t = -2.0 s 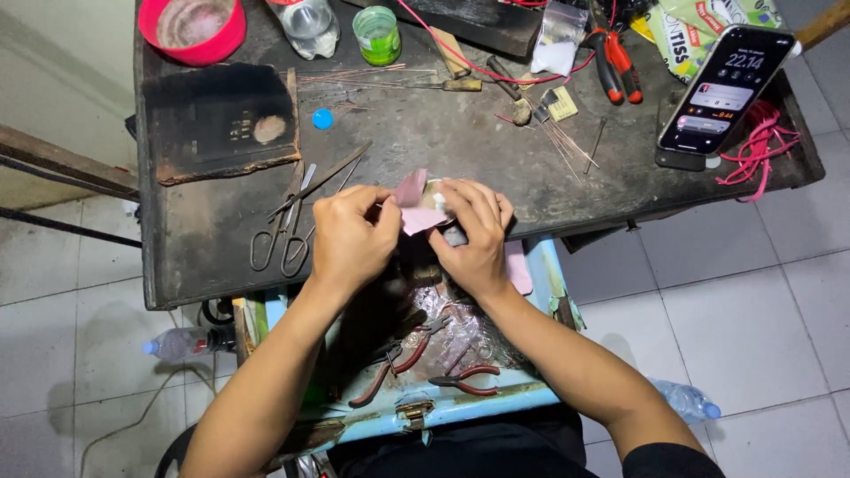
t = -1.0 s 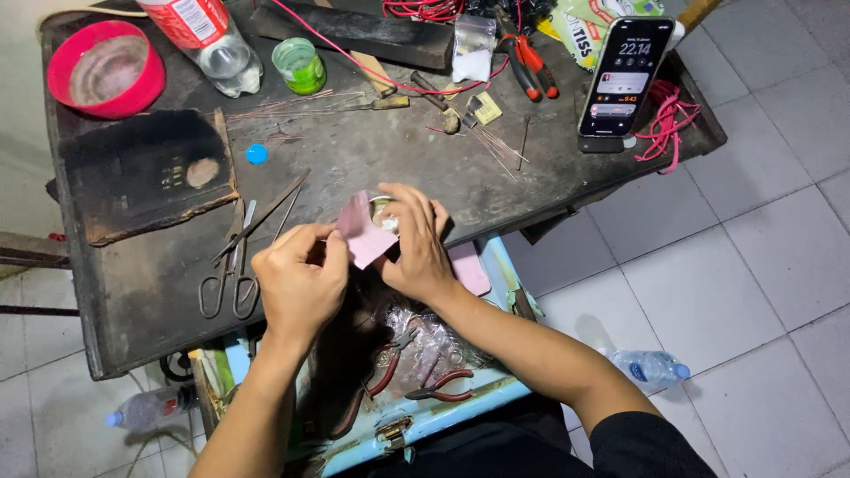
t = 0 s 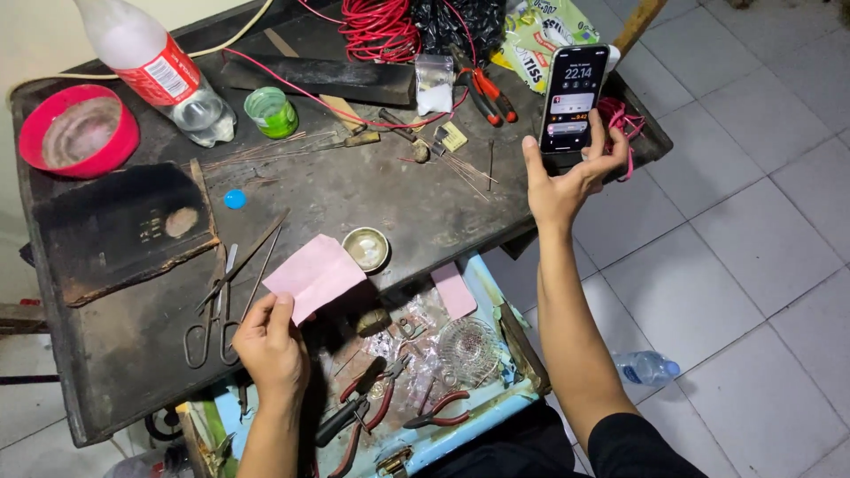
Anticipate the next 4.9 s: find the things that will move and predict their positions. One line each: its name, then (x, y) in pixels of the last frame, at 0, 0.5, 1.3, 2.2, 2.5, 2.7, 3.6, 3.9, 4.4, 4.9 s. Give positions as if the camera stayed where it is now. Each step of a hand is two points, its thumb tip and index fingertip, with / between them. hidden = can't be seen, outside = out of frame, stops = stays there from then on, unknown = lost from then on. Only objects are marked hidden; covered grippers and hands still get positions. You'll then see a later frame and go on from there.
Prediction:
right hand: (529, 139)/(603, 136) (519, 137)/(591, 127) (520, 145)/(594, 126) (516, 144)/(590, 118) (518, 143)/(595, 117) (519, 144)/(593, 118) stops

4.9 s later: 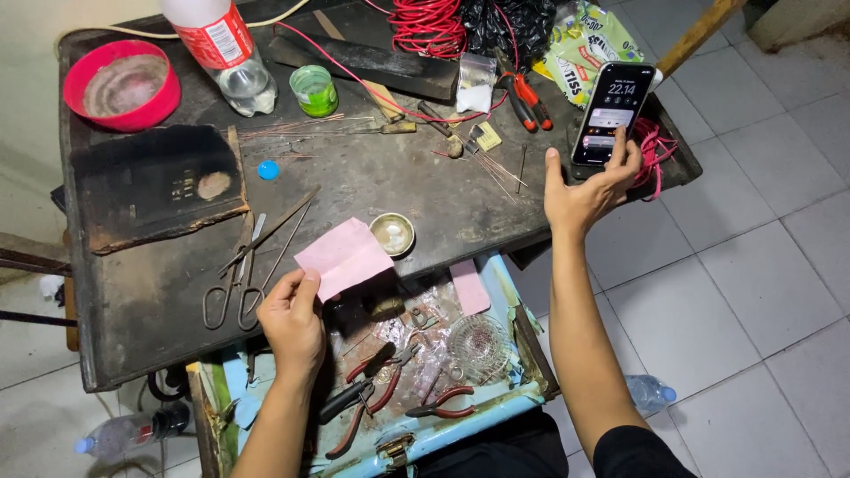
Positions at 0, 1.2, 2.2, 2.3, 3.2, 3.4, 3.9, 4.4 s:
right hand: (552, 152)/(625, 136) (578, 155)/(631, 159) (564, 166)/(624, 151) (566, 166)/(623, 154) (581, 143)/(631, 135) (575, 139)/(634, 127) (569, 129)/(631, 107) (569, 134)/(637, 113)

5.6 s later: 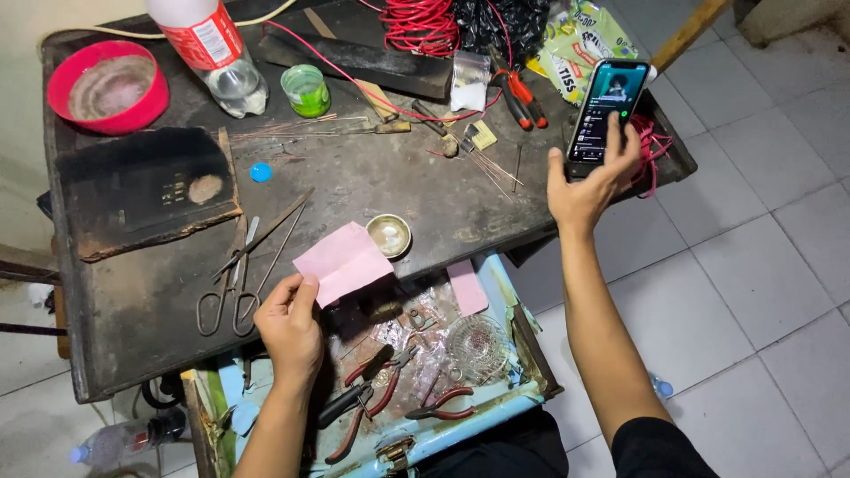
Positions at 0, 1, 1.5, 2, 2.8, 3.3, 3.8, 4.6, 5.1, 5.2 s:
pink paper sheet: (343, 263) (343, 262) (343, 261) (344, 263) (345, 262) (347, 260) (334, 265) (403, 321) (401, 332) (399, 333)
left hand: (310, 278)/(313, 274) (312, 278)/(314, 275) (311, 277)/(313, 274) (312, 278)/(314, 275) (312, 277)/(316, 276) (313, 278)/(320, 278) (298, 281)/(304, 276) (367, 321)/(375, 305) (365, 317)/(366, 306) (363, 309)/(365, 301)
right hand: (556, 149)/(622, 118) (551, 146)/(619, 118) (551, 133)/(620, 102) (571, 165)/(635, 157) (577, 107)/(632, 99) (576, 110)/(626, 104) (453, 195)/(478, 168) (415, 249)/(414, 248) (433, 240)/(411, 271) (433, 237)/(411, 266)

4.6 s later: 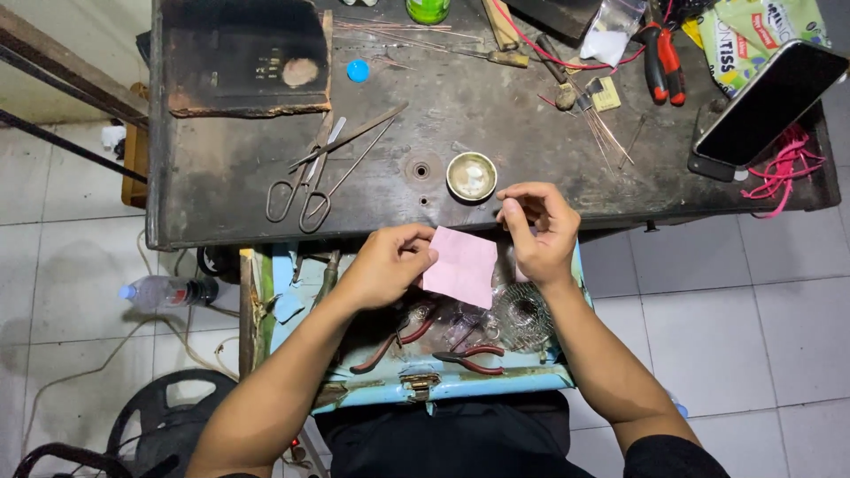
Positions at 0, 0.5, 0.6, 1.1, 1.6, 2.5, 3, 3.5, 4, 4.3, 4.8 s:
large plastic bottle with red label: outside outside outside outside outside (391, 80) (455, 93) (467, 101) (473, 99) (471, 98) (467, 92)
left hand: (431, 254)/(441, 242) (430, 250)/(431, 240) (431, 242)/(433, 234) (404, 116)/(358, 57) outside (358, 79)/(406, 52) (431, 73)/(468, 69) (445, 82)/(484, 75) (451, 77)/(486, 74) (452, 72)/(466, 69) (438, 65)/(464, 38)
right hand: (509, 196)/(507, 194) (531, 193)/(493, 219) (531, 189)/(494, 213) (492, 187)/(535, 146) (471, 186)/(526, 145) (461, 195)/(515, 149) (466, 193)/(502, 155) (465, 195)/(490, 161) (465, 196)/(489, 159) (461, 197)/(517, 145) (458, 198)/(525, 143)

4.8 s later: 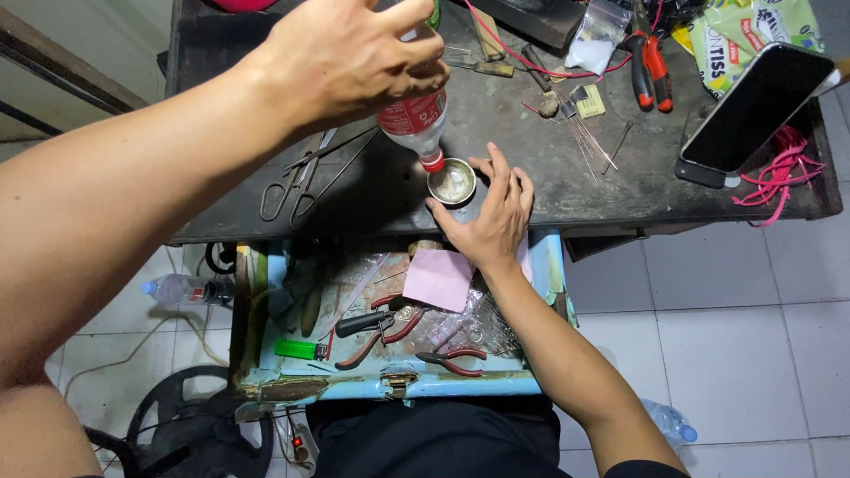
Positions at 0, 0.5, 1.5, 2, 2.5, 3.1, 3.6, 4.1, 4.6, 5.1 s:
large plastic bottle with red label: (408, 96) (409, 92) (407, 97) (409, 95) (408, 98) (409, 98) (401, 99) (388, 100) stops
left hand: (398, 74)/(423, 49) (395, 72)/(426, 67) (397, 80)/(416, 70) (401, 71)/(427, 58) (403, 80)/(429, 53) (395, 83)/(419, 55) (393, 87)/(414, 56) (385, 79)/(408, 61) (378, 78)/(402, 60) (384, 83)/(423, 65)

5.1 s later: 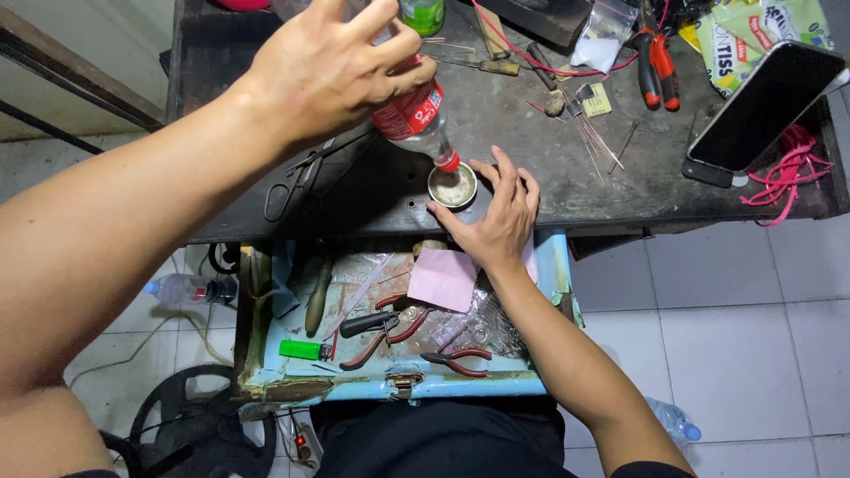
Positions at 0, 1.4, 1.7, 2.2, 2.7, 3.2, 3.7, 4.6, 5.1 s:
large plastic bottle with red label: (396, 96) (375, 84) (355, 81) (338, 92) outside outside hidden hidden hidden
left hand: (390, 84)/(429, 66) (377, 67)/(410, 60) (361, 64)/(394, 58) (318, 113)/(360, 58) outside outside (50, 256)/(64, 264) (153, 327)/(160, 337) (168, 322)/(174, 330)
right hand: (427, 201)/(492, 152) (431, 206)/(495, 148) (432, 205)/(493, 148) (431, 206)/(494, 148) (431, 193)/(493, 151) (430, 189)/(487, 154) (471, 180)/(505, 146) (484, 186)/(496, 158) (437, 253)/(439, 238)

